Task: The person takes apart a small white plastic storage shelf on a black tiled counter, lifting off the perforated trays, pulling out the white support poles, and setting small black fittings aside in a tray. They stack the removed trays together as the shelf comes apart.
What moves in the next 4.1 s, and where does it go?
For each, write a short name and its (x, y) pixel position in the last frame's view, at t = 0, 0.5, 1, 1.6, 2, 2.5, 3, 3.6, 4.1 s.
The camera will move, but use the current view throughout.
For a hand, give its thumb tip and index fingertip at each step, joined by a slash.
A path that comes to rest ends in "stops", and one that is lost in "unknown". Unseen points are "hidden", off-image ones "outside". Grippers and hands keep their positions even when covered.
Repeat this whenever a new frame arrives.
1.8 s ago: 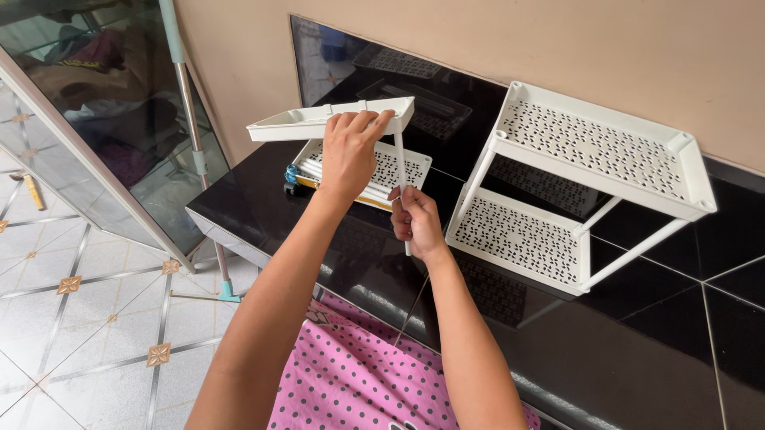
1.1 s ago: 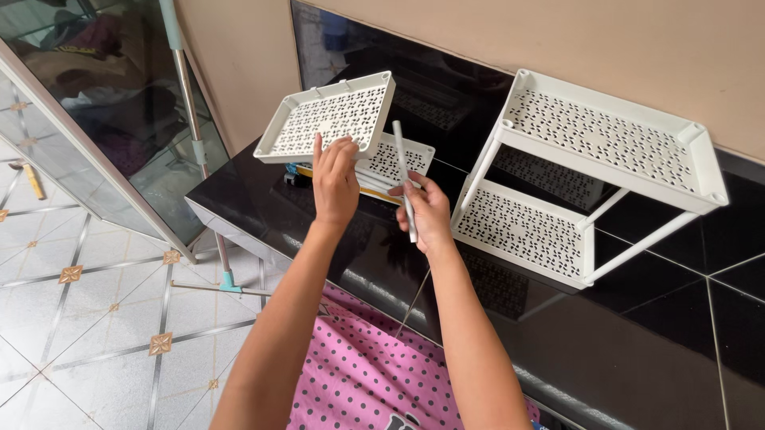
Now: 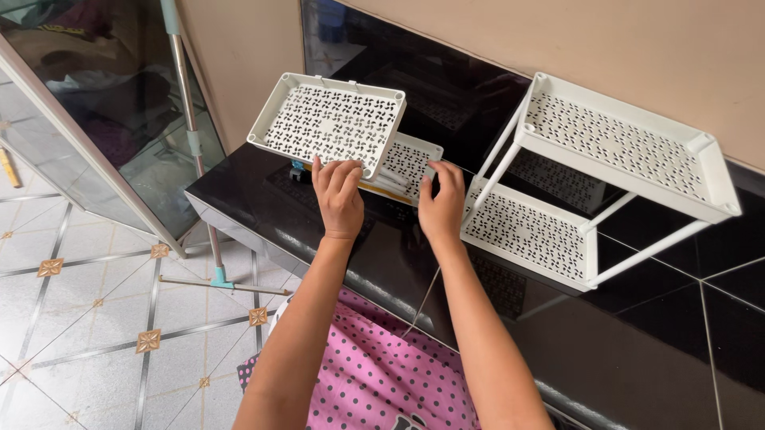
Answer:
white perforated tray with clip-on hooks: (327, 124) (340, 124) (365, 143) (370, 145) (378, 146) (359, 139) (355, 143) (360, 141) (360, 139)
white wheeled base tray holding poles: (396, 166) (396, 166) (396, 166) (367, 177) (372, 177) (355, 169) (345, 171) stops
left hand: (354, 175)/(360, 170) (362, 183)/(375, 177) (383, 191)/(385, 166) (346, 174)/(307, 158) (352, 179)/(314, 161) (356, 192)/(337, 155) (373, 194)/(376, 171) (381, 190)/(389, 164) (384, 188)/(381, 153)
right hand: (426, 176)/(430, 164) (414, 182)/(421, 168) (402, 184)/(421, 162) (415, 184)/(427, 185) (408, 195)/(444, 173) (405, 202)/(422, 181) (388, 208)/(399, 200) (397, 200)/(407, 195) (402, 192)/(406, 190)

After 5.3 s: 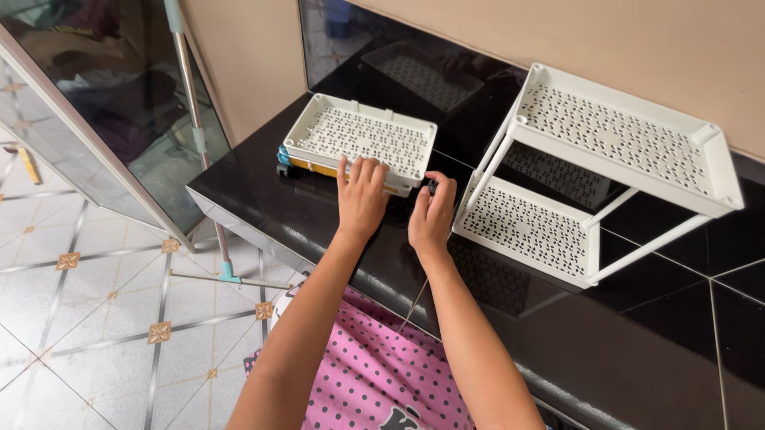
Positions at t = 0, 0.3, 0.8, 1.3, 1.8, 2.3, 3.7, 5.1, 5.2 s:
white wheeled base tray holding poles: (349, 170) (348, 167) (359, 173) (365, 173) (349, 159) (338, 156) (319, 192) (329, 202) (327, 203)
small black caster wheel: (430, 185) (413, 190) (400, 165) (338, 136) stops
small black caster wheel: hidden hidden hidden hidden hidden hidden (392, 195) (410, 175) (402, 174)
left hand: (382, 192)/(384, 166) (379, 192)/(385, 161) (363, 176)/(347, 172) (377, 171)/(360, 183) (354, 168)/(334, 157) (394, 177)/(398, 145) (373, 180)/(372, 160) (395, 203)/(381, 177) (393, 201)/(376, 179)
right hand: (423, 187)/(426, 176) (399, 186)/(408, 166) (402, 171)/(414, 160) (433, 171)/(445, 165) (443, 176)/(418, 183) (437, 177)/(425, 176) (384, 194)/(398, 178) (409, 179)/(415, 158) (399, 180)/(405, 159)

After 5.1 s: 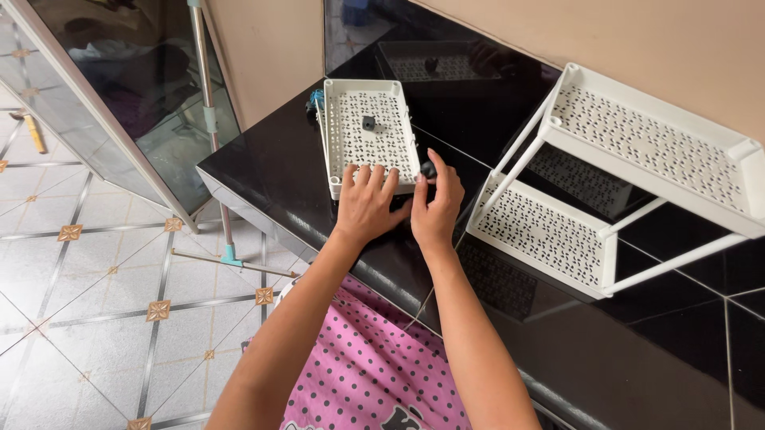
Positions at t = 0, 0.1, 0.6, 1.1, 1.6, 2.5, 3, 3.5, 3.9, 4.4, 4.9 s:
white perforated tray with clip-on hooks: (369, 135) (370, 136) (371, 136) (360, 130) (354, 126) (325, 129) (355, 138) (376, 145) (365, 143) (364, 140) (372, 137)
white wheeled base tray holding poles: (337, 191) (335, 192) (382, 192) (369, 192) (332, 190) (262, 162) (275, 152) (312, 167) (323, 173) (305, 166) (312, 166)
small black caster wheel: (428, 170) (419, 168) (359, 133) stops
left hand: (404, 197)/(392, 170) (402, 195)/(387, 172) (359, 170)/(336, 149) (333, 162)/(316, 145) (401, 184)/(389, 156) (317, 177)/(326, 137) (339, 174)/(349, 154) (370, 177)/(386, 146) (374, 169)/(383, 142) (368, 175)/(368, 147) (379, 174)/(374, 146)
right hand: (420, 174)/(428, 152) (410, 174)/(418, 153) (415, 171)/(435, 156) (402, 179)/(409, 167) (433, 170)/(420, 168) (412, 171)/(410, 165) (430, 173)/(436, 161) (428, 191)/(434, 185) (416, 187)/(426, 183) (414, 178)/(427, 173) (427, 175)/(423, 178)

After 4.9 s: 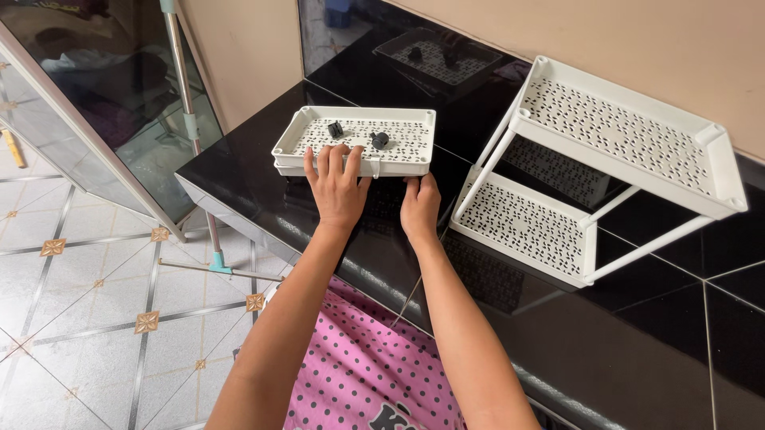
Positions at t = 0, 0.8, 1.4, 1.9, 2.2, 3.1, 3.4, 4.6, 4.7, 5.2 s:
white wheeled base tray holding poles: (296, 170) (354, 169) (301, 173) (377, 182) (380, 184) (299, 175) (298, 174) (296, 181) (295, 181) (303, 173)
small black caster wheel: (415, 180) (450, 181) (395, 141) stops
small white plastic hook: (375, 170) (375, 170) hidden hidden hidden (385, 176) (387, 177) (383, 184) (382, 185) (389, 181)
left hand: (365, 175)/(358, 147) (363, 174)/(359, 146) (375, 187)/(364, 155) (372, 178)/(363, 170) (369, 180)/(361, 168) (366, 176)/(365, 170) (369, 175)/(368, 171) (370, 187)/(365, 162) (369, 186)/(364, 161) (375, 177)/(373, 155)
right hand: (413, 174)/(410, 178) (447, 176)/(445, 168) (405, 169)/(419, 148) (422, 169)/(439, 155) (416, 174)/(433, 161) (382, 173)/(383, 170) (385, 173)/(386, 171) (384, 196)/(382, 176) (383, 195)/(381, 175) (389, 187)/(390, 168)

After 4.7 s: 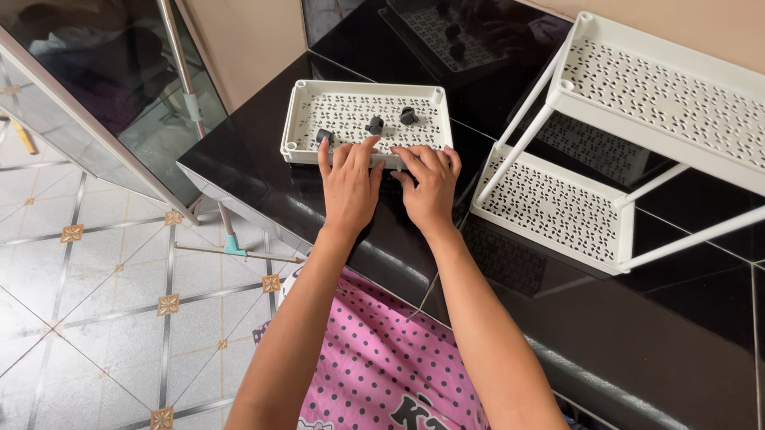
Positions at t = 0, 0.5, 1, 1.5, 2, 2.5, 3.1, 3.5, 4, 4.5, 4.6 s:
white wheeled base tray holding poles: (304, 160) (310, 152) (307, 151) (290, 142) (300, 113) (299, 116) (296, 114) (295, 115) (293, 128) (362, 155) (363, 155)
small white plastic hook: (396, 162) (400, 160) (410, 150) (416, 148) (390, 132) (383, 114) stops
small white plastic hook: hidden hidden hidden (358, 158) (358, 158) (355, 157) (348, 150) (365, 141) (418, 135) (386, 85) (386, 85)
left hand: (381, 163)/(375, 136) (387, 152)/(384, 129) (385, 154)/(383, 130) (355, 150)/(347, 131) (334, 153)/(325, 134) (350, 148)/(301, 133) (345, 144)/(299, 130) (342, 143)/(297, 129) (380, 156)/(370, 133) (321, 141)/(275, 123) (323, 140)/(277, 121)
right hand: (396, 171)/(393, 150) (403, 163)/(403, 142) (406, 155)/(409, 132) (397, 153)/(414, 124) (391, 138)/(395, 114) (363, 173)/(360, 145) (360, 164)/(353, 140) (373, 151)/(362, 134) (407, 135)/(411, 116) (430, 136)/(432, 131) (430, 134)/(432, 127)

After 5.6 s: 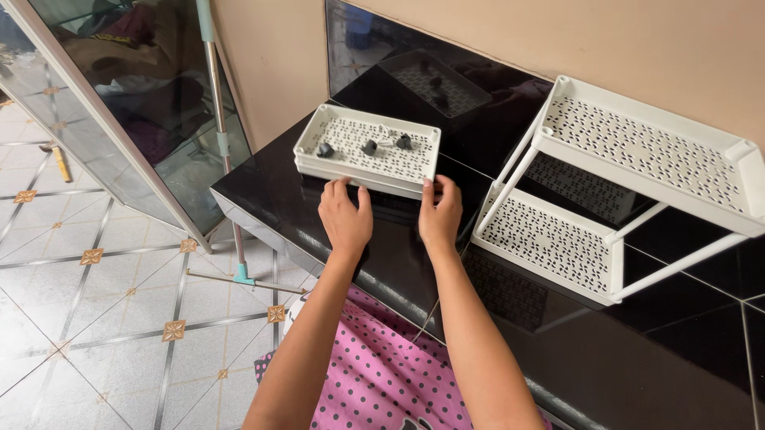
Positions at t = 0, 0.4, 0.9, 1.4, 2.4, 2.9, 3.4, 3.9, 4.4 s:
white perforated tray with clip-on hooks: (368, 146) (362, 131) (362, 131) (355, 132) (357, 125) stops
white wheeled base tray holding poles: (362, 178) (346, 158) (346, 158) (338, 157) stops
white two-tier plastic shelf: (601, 195) (601, 195) (588, 189) (515, 162) (496, 154) stops
left hand: (363, 189)/(348, 180) (382, 199)/(367, 181) (387, 199)/(381, 171) (390, 192)/(362, 154) (388, 205)/(384, 191) (404, 206)/(393, 193) (398, 210)/(390, 204) (398, 209)/(389, 203) (405, 208)/(392, 203)
right hand: (427, 182)/(436, 178) (413, 186)/(416, 172) (463, 216)/(488, 222) (406, 199)/(418, 203) (414, 196)/(413, 182) (423, 202)/(418, 195) (390, 197)/(400, 192) (392, 193)/(400, 192) (401, 172)/(399, 172)

